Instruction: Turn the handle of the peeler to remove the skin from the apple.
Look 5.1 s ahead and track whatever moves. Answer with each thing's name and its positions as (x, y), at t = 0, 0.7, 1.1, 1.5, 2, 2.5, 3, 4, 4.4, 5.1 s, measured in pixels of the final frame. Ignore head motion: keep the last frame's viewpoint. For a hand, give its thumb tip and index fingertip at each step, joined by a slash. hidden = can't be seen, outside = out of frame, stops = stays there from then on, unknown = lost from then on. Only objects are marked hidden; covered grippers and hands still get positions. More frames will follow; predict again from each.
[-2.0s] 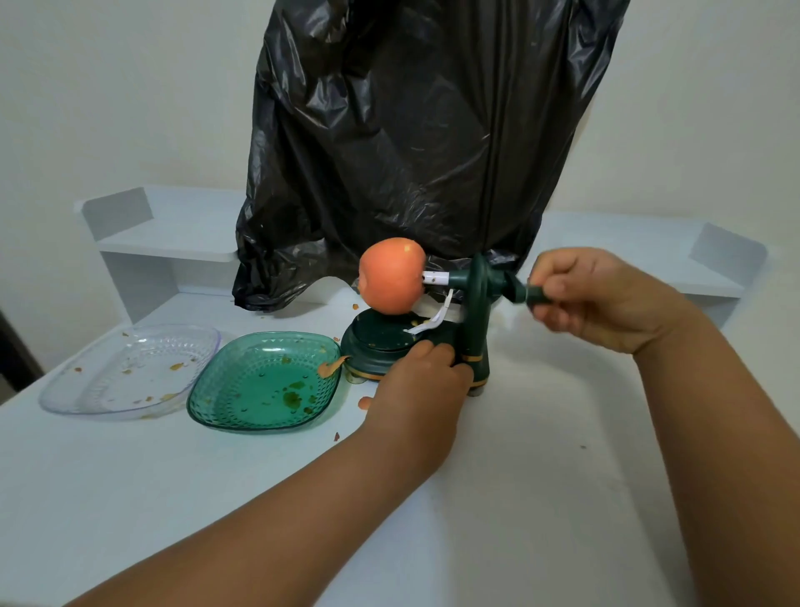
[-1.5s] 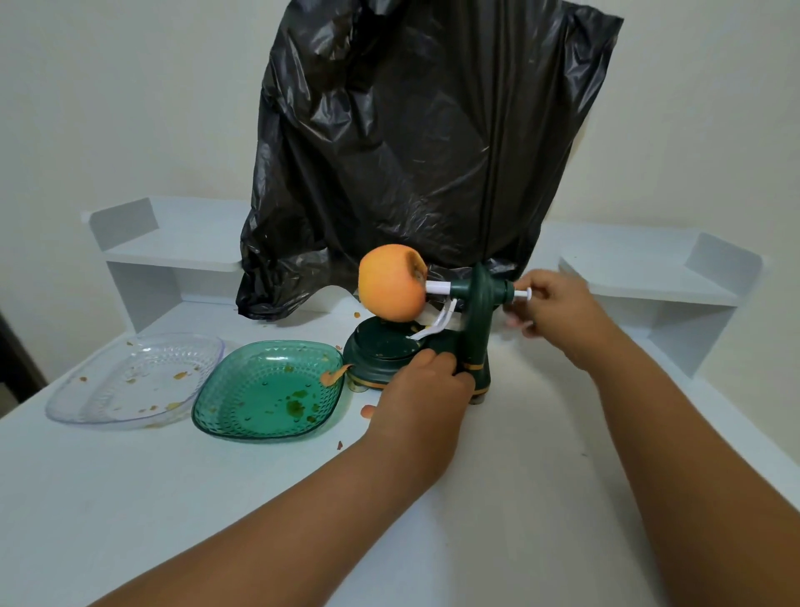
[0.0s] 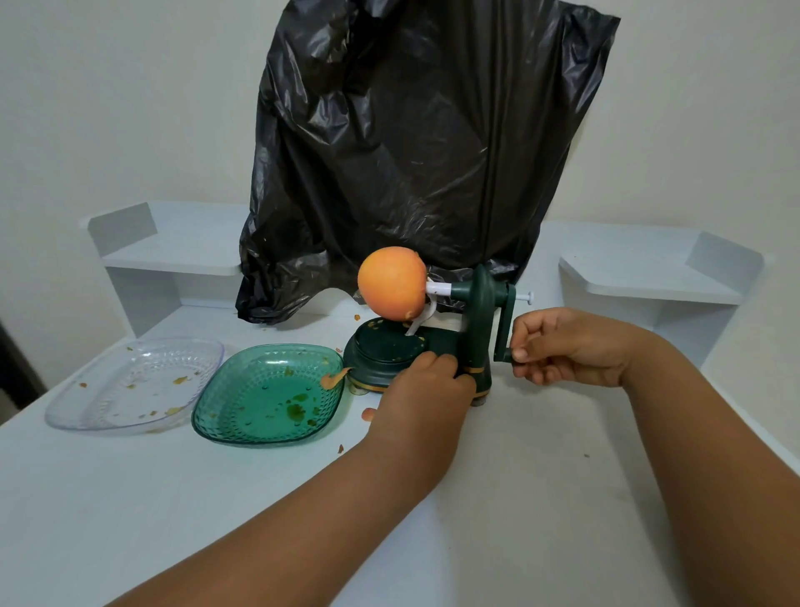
left hand: (443, 393)/(470, 368) (446, 396)/(469, 369) (442, 412)/(465, 372) (444, 404)/(468, 368) (447, 388)/(473, 366) (439, 405)/(463, 366) (442, 395)/(460, 382) (440, 398)/(462, 366) (449, 400)/(471, 355) (442, 401)/(466, 365)
right hand: (513, 363)/(519, 357) (551, 302)/(544, 311) (543, 233)/(546, 241) (526, 248)/(521, 249) (515, 341)/(514, 344) (527, 335)/(531, 332) (535, 232)/(529, 231) (513, 329)/(507, 334) (512, 358)/(515, 363) (540, 244)/(534, 249)

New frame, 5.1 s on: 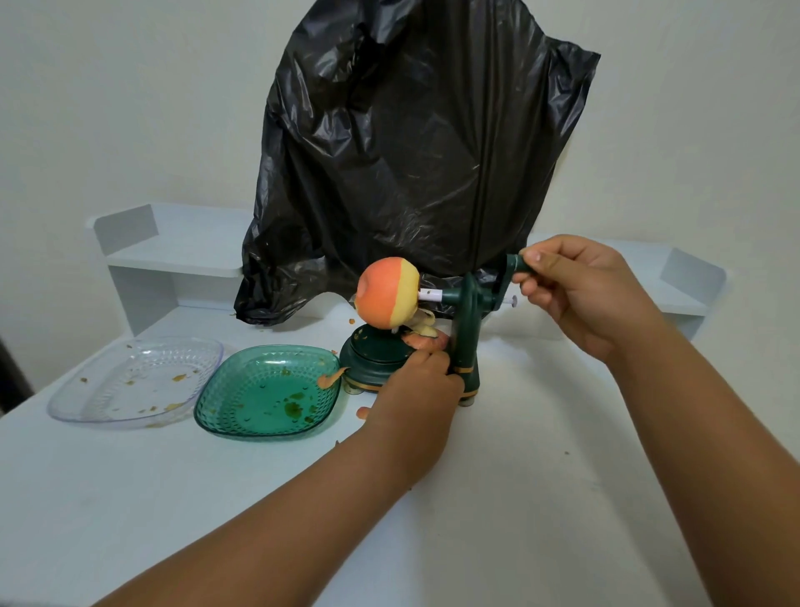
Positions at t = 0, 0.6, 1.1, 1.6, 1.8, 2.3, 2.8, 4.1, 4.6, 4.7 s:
right hand: (527, 255)/(521, 260) (512, 240)/(505, 245) (501, 298)/(492, 298) (498, 320)/(491, 330) (495, 332)/(490, 342) (500, 352)/(503, 363) (524, 302)/(521, 310) (499, 283)/(492, 287) (500, 316)/(488, 321) (498, 319)/(489, 328)

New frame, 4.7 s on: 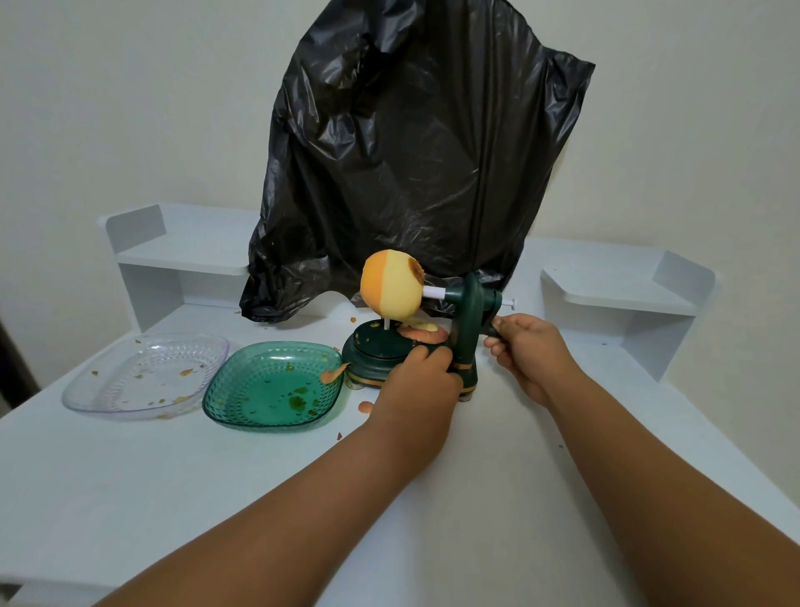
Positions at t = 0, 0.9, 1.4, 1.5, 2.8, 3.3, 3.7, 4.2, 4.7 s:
left hand: (435, 384)/(455, 369) (438, 388)/(455, 370) (433, 405)/(449, 372) (433, 403)/(448, 370) (439, 393)/(453, 371) (435, 398)/(452, 372) (430, 407)/(447, 377) (430, 407)/(447, 374) (437, 394)/(451, 371)
right hand: (496, 318)/(487, 326) (504, 344)/(497, 358) (511, 327)/(523, 318) (516, 307)/(518, 298) (507, 279)/(509, 289) (487, 316)/(492, 326) (494, 345)/(493, 352) (506, 364)/(509, 370) (534, 312)/(535, 320)

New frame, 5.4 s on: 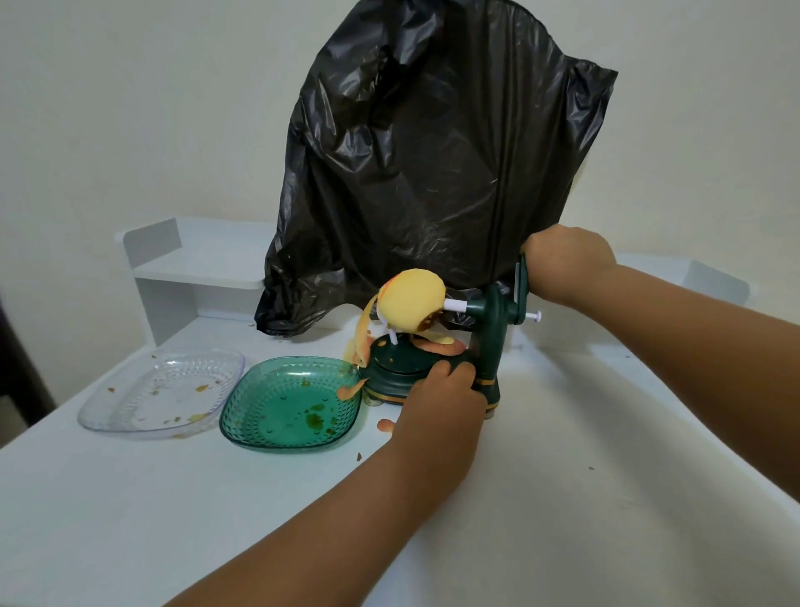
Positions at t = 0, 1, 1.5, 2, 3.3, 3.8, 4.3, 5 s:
right hand: (542, 267)/(542, 276) (504, 350)/(506, 355) (538, 366)/(552, 372) (538, 281)/(535, 288) (520, 310)/(522, 314) (537, 281)/(545, 280) (546, 385)/(565, 377) (543, 314)/(564, 315)

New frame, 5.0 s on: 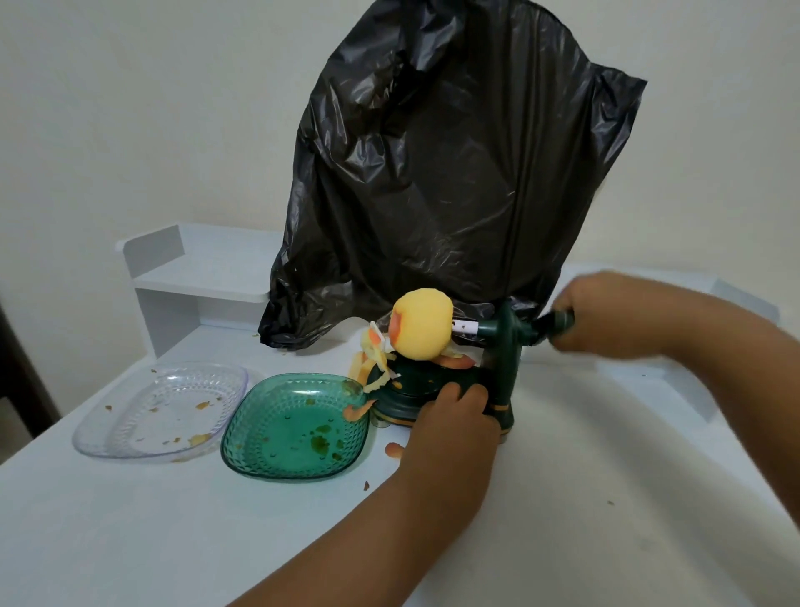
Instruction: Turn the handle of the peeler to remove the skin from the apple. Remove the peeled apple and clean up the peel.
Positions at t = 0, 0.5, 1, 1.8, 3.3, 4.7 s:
apple: (421, 323) (422, 321) (419, 323) (429, 305) (315, 344) (293, 402)
dark green hand-crank peeler: (459, 379) (460, 383) (455, 385) (462, 386) (484, 391) (499, 376)
bunch of apple peel strips: (371, 359) (371, 359) (371, 359) (371, 359) (371, 359) (420, 380)
left hand: (460, 464)/(479, 412) (457, 464)/(474, 421) (444, 456)/(480, 419) (418, 294)/(405, 257) (339, 372)/(316, 315) (421, 380)/(433, 349)
right hand: (561, 339)/(585, 341) (519, 397)/(533, 405) (516, 359)/(516, 363) (481, 352)/(551, 329) (524, 348)/(579, 332) (423, 392)/(429, 381)

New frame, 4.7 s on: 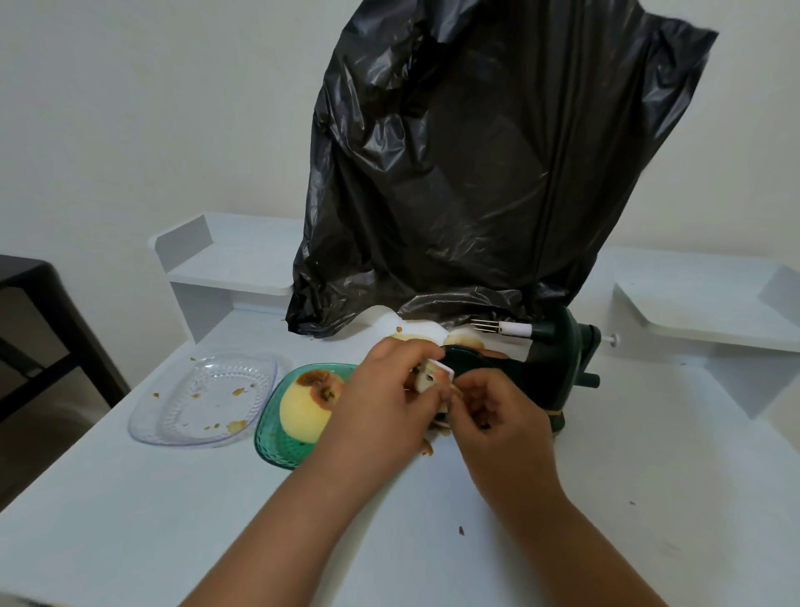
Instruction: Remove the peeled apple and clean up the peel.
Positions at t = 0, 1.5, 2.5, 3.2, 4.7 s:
bunch of apple peel strips: (439, 386) (417, 378) (426, 323) (439, 334) (425, 333)
left hand: (440, 382)/(452, 353) (406, 349)/(420, 328) (402, 349)/(407, 356) (415, 371)/(415, 339) (446, 332)/(449, 321)
right hand: (443, 393)/(448, 385) (425, 348)/(419, 343) (434, 280)/(430, 275) (464, 336)/(466, 333) (452, 304)/(432, 311)

